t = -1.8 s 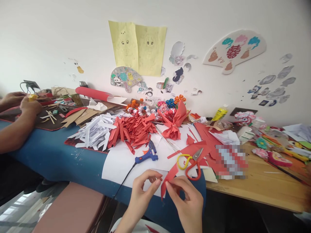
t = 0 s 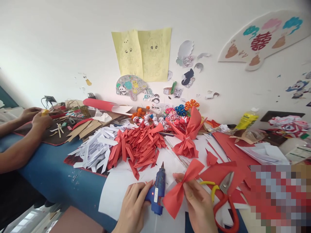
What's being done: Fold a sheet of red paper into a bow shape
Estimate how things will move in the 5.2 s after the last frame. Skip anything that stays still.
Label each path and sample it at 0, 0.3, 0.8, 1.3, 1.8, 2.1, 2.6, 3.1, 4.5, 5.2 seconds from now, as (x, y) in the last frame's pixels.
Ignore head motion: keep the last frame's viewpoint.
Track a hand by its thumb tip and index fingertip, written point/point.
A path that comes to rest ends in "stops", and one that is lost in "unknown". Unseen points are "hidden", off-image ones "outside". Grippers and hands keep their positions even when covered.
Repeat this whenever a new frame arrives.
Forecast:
red paper bow: (182, 183) (182, 182) (179, 179) (184, 186) (174, 183) (173, 183) (175, 184) (175, 184) stops
blue hot glue gun: (158, 191) (155, 192) (150, 188) (153, 189) (154, 192) (153, 192) (153, 191) (152, 190) (153, 188) (153, 187)
left hand: (147, 200)/(152, 182) (143, 201)/(149, 183) (143, 195)/(149, 185) (143, 198)/(148, 181) (144, 202)/(148, 184) (142, 201)/(148, 184) (142, 198)/(149, 185) stops
right hand: (184, 183)/(180, 175) (183, 184)/(179, 178) (179, 181)/(176, 176) (185, 187)/(180, 178) (176, 185)/(173, 177) (176, 183)/(172, 177) (177, 184)/(174, 178) (177, 184)/(174, 178) (176, 184)/(173, 180) (175, 186)/(172, 182)

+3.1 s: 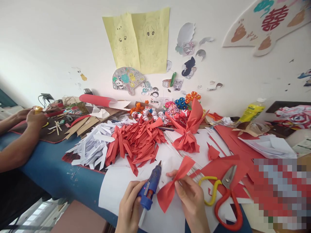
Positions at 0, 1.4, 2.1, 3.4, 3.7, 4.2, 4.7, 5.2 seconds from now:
red paper bow: (174, 181) (173, 180) (172, 181) (180, 184) (182, 189) (187, 194) (188, 195) (190, 197)
blue hot glue gun: (151, 187) (151, 185) (151, 184) (156, 198) (157, 201) (158, 202) stops
left hand: (140, 195)/(148, 183) (140, 194)/(148, 182) (140, 193)/(148, 181) (143, 206)/(148, 189) (142, 208)/(147, 190) (133, 201)/(146, 190) (136, 207)/(145, 194) (135, 210)/(145, 195)
right hand: (176, 181)/(173, 175) (175, 182)/(172, 177) (174, 183)/(171, 178) (183, 187)/(177, 177) (186, 188)/(179, 180) (189, 192)/(183, 187) (191, 193)/(185, 190) (192, 195)/(186, 191)

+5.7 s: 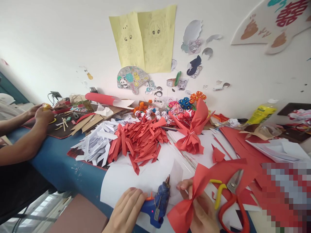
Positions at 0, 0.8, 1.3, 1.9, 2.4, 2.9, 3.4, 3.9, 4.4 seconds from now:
left hand: (138, 210)/(145, 196) (134, 210)/(144, 197) (137, 202)/(145, 193) (142, 207)/(148, 187) (153, 213)/(152, 188) (150, 207)/(151, 188) (145, 206)/(150, 191) (144, 209)/(149, 193) (142, 208)/(148, 195)

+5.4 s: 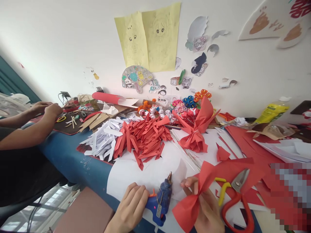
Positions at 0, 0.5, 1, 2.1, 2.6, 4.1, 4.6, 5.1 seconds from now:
left hand: (142, 200)/(149, 193) (142, 202)/(149, 194) (142, 204)/(148, 196) (140, 205)/(149, 196) (140, 206)/(148, 197) (139, 205)/(149, 196) (146, 210)/(151, 194) (143, 206)/(152, 193)
right hand: (201, 193)/(193, 192) (199, 195)/(194, 194) (199, 195)/(194, 196) (200, 195)/(194, 197) (201, 196)/(195, 199) (200, 196)/(193, 197) (201, 196)/(193, 193) (200, 196)/(193, 194)

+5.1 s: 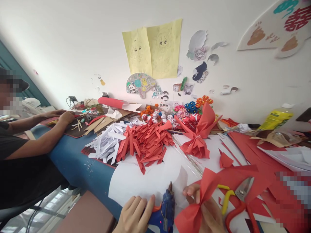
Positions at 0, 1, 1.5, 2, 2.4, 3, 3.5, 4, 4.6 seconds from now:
red paper bow: (200, 205) (200, 205) (199, 206) (199, 205) (201, 205) (199, 202) (198, 199) (197, 198) (194, 197)
blue hot glue gun: (166, 212) (164, 211) (163, 212) (163, 212) (165, 213) (163, 209) (161, 209) (159, 208) (157, 205)
left hand: (145, 210)/(154, 197) (148, 207)/(149, 204) (148, 200)/(149, 209) (149, 199)/(149, 211) (148, 210)/(154, 198) (148, 209)/(153, 197) (147, 206)/(155, 197) (155, 207)/(157, 200) (154, 206)/(157, 199)
right hand: (202, 201)/(194, 199) (202, 202)/(195, 200) (202, 203)/(196, 205) stops

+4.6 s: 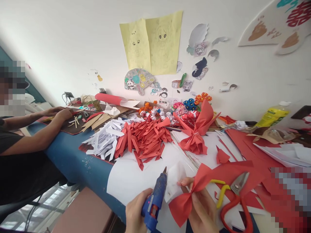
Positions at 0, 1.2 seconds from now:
red paper bow: (191, 192) (181, 191)
right hand: (194, 190)/(187, 185) (183, 192)/(178, 186)

